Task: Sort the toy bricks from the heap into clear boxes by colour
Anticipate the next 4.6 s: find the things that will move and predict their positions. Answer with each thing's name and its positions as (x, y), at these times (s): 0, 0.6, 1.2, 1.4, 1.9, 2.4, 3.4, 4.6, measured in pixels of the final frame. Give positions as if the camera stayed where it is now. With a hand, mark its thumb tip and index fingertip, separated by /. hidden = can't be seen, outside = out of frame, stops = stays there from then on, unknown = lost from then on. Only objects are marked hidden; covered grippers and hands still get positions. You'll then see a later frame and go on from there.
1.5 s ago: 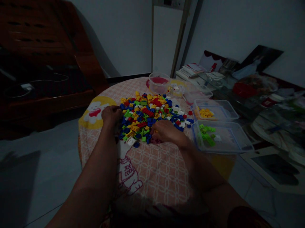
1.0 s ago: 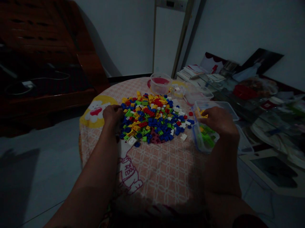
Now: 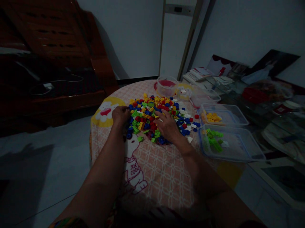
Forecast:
small yellow brick: hidden hidden (172, 117) (173, 117) (180, 113) (210, 116) (207, 110) hidden
right hand: (158, 124)/(152, 125) (174, 117)/(169, 118) (172, 120)/(168, 117) (172, 119)/(169, 118) (180, 114)/(176, 113) (214, 118)/(210, 117) (207, 110)/(205, 106) (170, 126)/(168, 129)

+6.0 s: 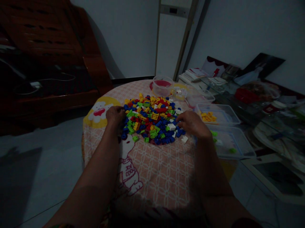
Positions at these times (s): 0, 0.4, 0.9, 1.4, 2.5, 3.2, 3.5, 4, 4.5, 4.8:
small green brick: hidden (168, 128) (170, 125) (192, 120) hidden hidden hidden hidden hidden hidden
small green brick: hidden hidden hidden (157, 129) (157, 128) (169, 121) (208, 122) hidden hidden hidden
right hand: (180, 124)/(176, 124) (170, 128)/(165, 127) (170, 126)/(170, 130) (195, 122)/(189, 121) (158, 128)/(158, 130) (171, 122)/(169, 123) (208, 122)/(205, 123) (172, 121)/(169, 122) (156, 129)/(153, 131) (164, 124)/(162, 126)

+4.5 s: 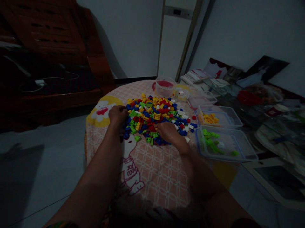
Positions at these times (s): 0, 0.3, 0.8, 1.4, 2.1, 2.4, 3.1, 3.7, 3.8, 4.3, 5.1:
small green brick: (165, 137) (165, 137) (165, 137) (165, 137) (176, 129) (207, 125) hidden hidden hidden hidden hidden
small yellow brick: hidden hidden hidden hidden hidden hidden (167, 123) (167, 120) (169, 117) (216, 107) (223, 116)
right hand: (158, 130)/(155, 131) (166, 125)/(164, 127) (167, 129)/(166, 130) (167, 134)/(164, 138) (177, 128)/(174, 131) (207, 123)/(204, 126) (191, 118)/(189, 121) (166, 124)/(165, 126) (168, 121)/(167, 123) (212, 109)/(211, 105) (155, 122)/(153, 114)

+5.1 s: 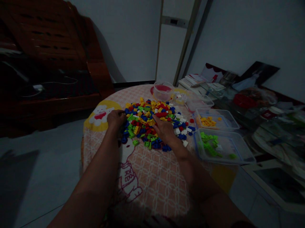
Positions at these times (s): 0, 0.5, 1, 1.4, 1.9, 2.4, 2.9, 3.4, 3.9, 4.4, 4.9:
large square yellow brick: (152, 123) (154, 123) (164, 121) (202, 115) hidden hidden hidden hidden hidden hidden hidden
small yellow brick: hidden hidden hidden hidden hidden hidden (157, 133) (159, 132) (159, 133) (165, 126) (211, 114)
right hand: (153, 126)/(152, 118) (156, 125)/(156, 124) (165, 122)/(167, 121) (204, 118)/(202, 116) (164, 124)/(159, 122) (158, 130)/(155, 131) (157, 135)/(156, 136) (168, 126)/(166, 127) (158, 134)/(160, 134) (164, 129)/(163, 127) (209, 114)/(210, 110)

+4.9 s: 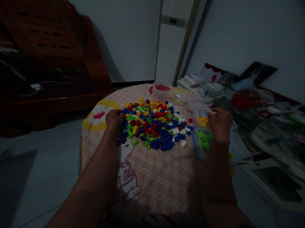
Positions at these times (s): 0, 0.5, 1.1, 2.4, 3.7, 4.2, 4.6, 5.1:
small yellow brick: (210, 114) (219, 124) stops
right hand: (208, 113)/(208, 110) (155, 141)/(154, 141) (159, 135)/(156, 136) (171, 124)/(168, 125) (150, 139)/(151, 140) (149, 138)/(150, 137) (147, 139)/(147, 138) (153, 140)/(148, 140)

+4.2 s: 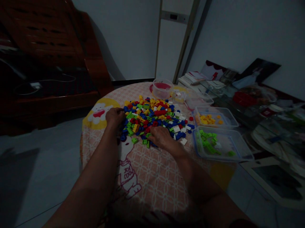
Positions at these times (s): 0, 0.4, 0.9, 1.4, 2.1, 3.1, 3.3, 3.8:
small green brick: (148, 135) (148, 136) (151, 136) (186, 126) hidden hidden hidden hidden
small green brick: hidden hidden hidden hidden hidden (161, 128) (170, 128) (206, 121)
right hand: (150, 137)/(150, 135) (147, 138)/(147, 137) (153, 138)/(148, 139) (187, 126)/(184, 130) (165, 133)/(163, 133) (162, 130)/(160, 133) (172, 129)/(168, 131) (205, 120)/(204, 121)

